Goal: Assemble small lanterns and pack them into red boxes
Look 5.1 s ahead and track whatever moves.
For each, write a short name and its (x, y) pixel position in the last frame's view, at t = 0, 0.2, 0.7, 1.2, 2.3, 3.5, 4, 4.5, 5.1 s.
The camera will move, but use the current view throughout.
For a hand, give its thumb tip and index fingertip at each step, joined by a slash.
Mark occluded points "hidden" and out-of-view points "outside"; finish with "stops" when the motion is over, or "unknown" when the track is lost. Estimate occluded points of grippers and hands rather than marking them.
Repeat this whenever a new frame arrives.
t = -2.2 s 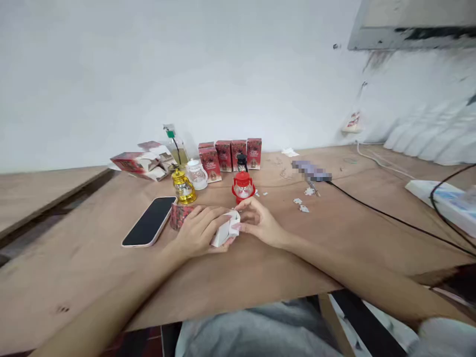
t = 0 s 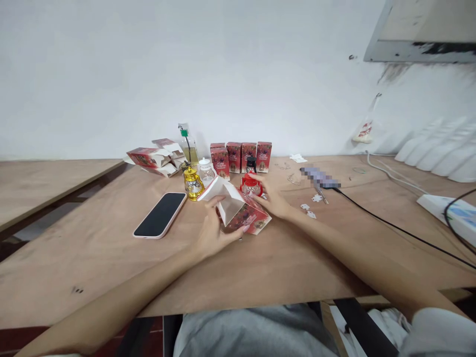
red printed carton: (244, 212) (246, 215) (252, 230) (251, 231) (249, 235) (249, 227) (291, 165) (278, 158) (280, 157)
small red lantern: (251, 187) (252, 187) (253, 187) (272, 133) (249, 209) hidden hidden hidden hidden
left hand: (244, 226)/(223, 198) (242, 220)/(221, 193) (242, 220)/(231, 196) (245, 222)/(230, 200) (249, 239)/(227, 196) (247, 237)/(235, 196) (247, 241)/(248, 217) (246, 236)/(247, 217) (246, 231)/(234, 230)
right hand: (251, 196)/(249, 177) (250, 193)/(249, 178) (246, 200)/(245, 178) (266, 137)/(268, 105) (249, 218)/(248, 209) (252, 236)/(229, 221) (294, 164)/(286, 147) (282, 162)/(282, 140) (248, 172)/(250, 161)

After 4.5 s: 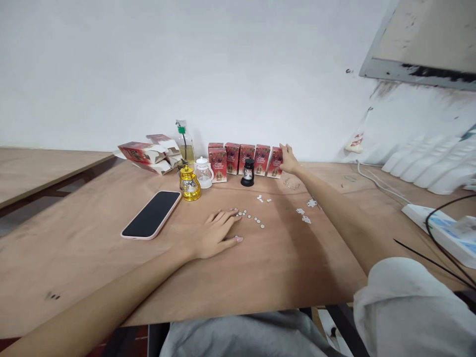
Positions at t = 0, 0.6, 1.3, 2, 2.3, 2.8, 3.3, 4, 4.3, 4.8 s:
small black lantern: (248, 173) (251, 176) (260, 187) (256, 210) (256, 211) (249, 213) (247, 217) (254, 212) (253, 212) (258, 206)
silver button battery: hidden hidden hidden (236, 207) (233, 201) (246, 215) (246, 219) hidden hidden hidden
left hand: (241, 239)/(243, 220) (242, 235)/(229, 233) (235, 223)/(230, 226) (236, 207)/(236, 206) (236, 200)/(232, 202) (241, 217)/(242, 214) (242, 220)/(242, 217) (234, 235)/(231, 231) (235, 250)/(225, 236) (230, 229)/(226, 231)
right hand: (279, 166)/(280, 145) (246, 175)/(248, 163) (262, 199)/(266, 190) (248, 219)/(252, 202) (249, 221)/(253, 203) (250, 222)/(250, 206) (249, 225)/(248, 208) (256, 217)/(254, 202) (255, 218)/(253, 203) (257, 216)/(257, 200)

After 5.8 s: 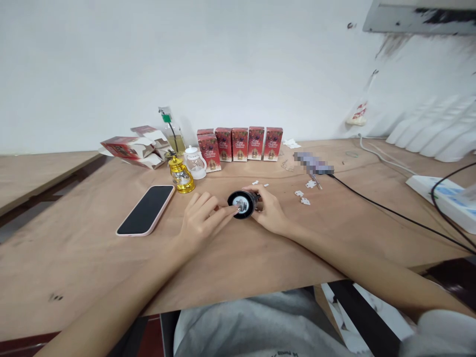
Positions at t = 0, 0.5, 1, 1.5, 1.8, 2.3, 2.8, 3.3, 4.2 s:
small black lantern: (242, 204) (242, 204) (251, 189) (259, 182) (259, 182) (259, 183) (259, 183) (256, 184) (248, 198)
silver button battery: hidden hidden hidden hidden hidden hidden hidden (230, 192) (246, 199)
left hand: (232, 212)/(238, 207) (234, 209)/(238, 207) (225, 199)/(224, 192) (247, 204)/(232, 200) (244, 202)/(236, 203) (242, 201)/(235, 200) (239, 198)/(237, 201) (236, 191)/(236, 192) (242, 201)/(243, 198)
right hand: (249, 208)/(244, 192) (248, 208)/(243, 192) (250, 200)/(254, 183) (253, 194)/(262, 178) (253, 195)/(261, 178) (252, 195)/(260, 178) (251, 196)/(260, 179) (250, 198)/(257, 181) (252, 207)/(249, 189)

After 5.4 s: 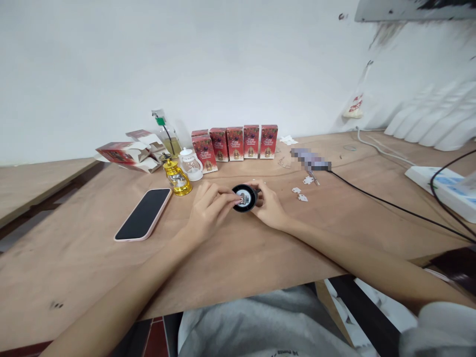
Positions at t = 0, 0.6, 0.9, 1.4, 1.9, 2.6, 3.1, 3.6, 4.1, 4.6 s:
small black lantern: (245, 197) (245, 196) (244, 200) (234, 207) (229, 202) (231, 204) (236, 210) (231, 200) (232, 203) (239, 210)
white battery cover: (296, 190) (296, 190) (296, 190) (296, 190) (280, 191) (245, 191) (241, 205) (241, 199) (239, 204) (241, 211)
left hand: (236, 200)/(240, 198) (241, 212)/(245, 204) (242, 214)/(244, 204) (243, 214)/(240, 194) (235, 208)/(232, 192) (240, 210)/(236, 191) (243, 215)/(241, 185) (235, 204)/(232, 179) (238, 207)/(237, 182) (244, 218)/(245, 191)
right hand: (249, 206)/(244, 188) (249, 205)/(245, 188) (249, 208)/(243, 191) (258, 210)/(237, 195) (286, 194)/(275, 194) (252, 195)/(247, 187) (250, 203)/(243, 199) (249, 198)/(245, 200) (244, 206)/(239, 200) (244, 209)/(246, 208)

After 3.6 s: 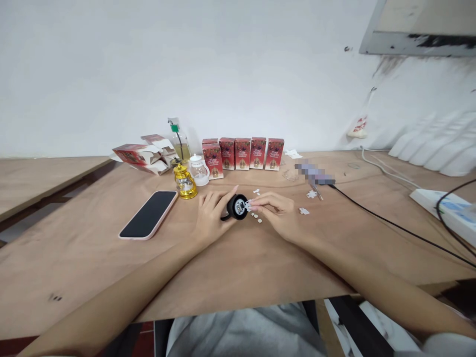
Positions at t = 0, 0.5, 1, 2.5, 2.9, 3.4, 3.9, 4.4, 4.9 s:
small black lantern: (236, 207) (237, 210) (242, 217) stops
white battery cover: (248, 205) (245, 211) (248, 217) (247, 217) (247, 217) (246, 217) (246, 218) (246, 218) (245, 223)
left hand: (239, 211)/(238, 187) (242, 215)/(242, 190) (247, 226)/(250, 199) (247, 224)/(248, 204) stops
right hand: (254, 207)/(250, 208) (248, 214)/(244, 208) (248, 217)/(250, 215) (250, 213)/(249, 213) (250, 211)/(249, 214) (250, 212)/(250, 214) (251, 213)/(250, 214) (250, 216)/(250, 216) (243, 224)/(249, 209)

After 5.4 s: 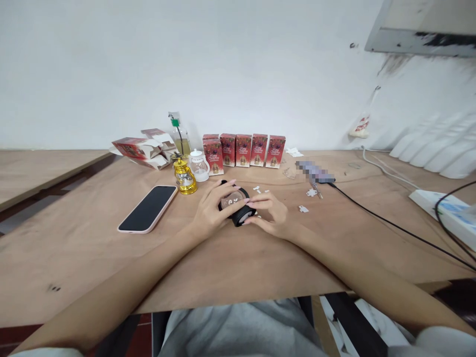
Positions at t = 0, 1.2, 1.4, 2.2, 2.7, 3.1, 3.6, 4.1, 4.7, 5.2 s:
small black lantern: (237, 204) (224, 195) stops
left hand: (237, 209)/(248, 201) (224, 195)/(224, 178) (227, 197)/(221, 180) (231, 202)/(226, 183) stops
right hand: (246, 222)/(248, 211) (250, 204)/(254, 201) (253, 199)/(257, 198) (264, 194)/(263, 189) (255, 190)/(259, 185) (255, 188)/(260, 186) (256, 187)/(260, 188) (259, 189)/(260, 188) (260, 190)/(261, 190) (271, 189)/(269, 187)

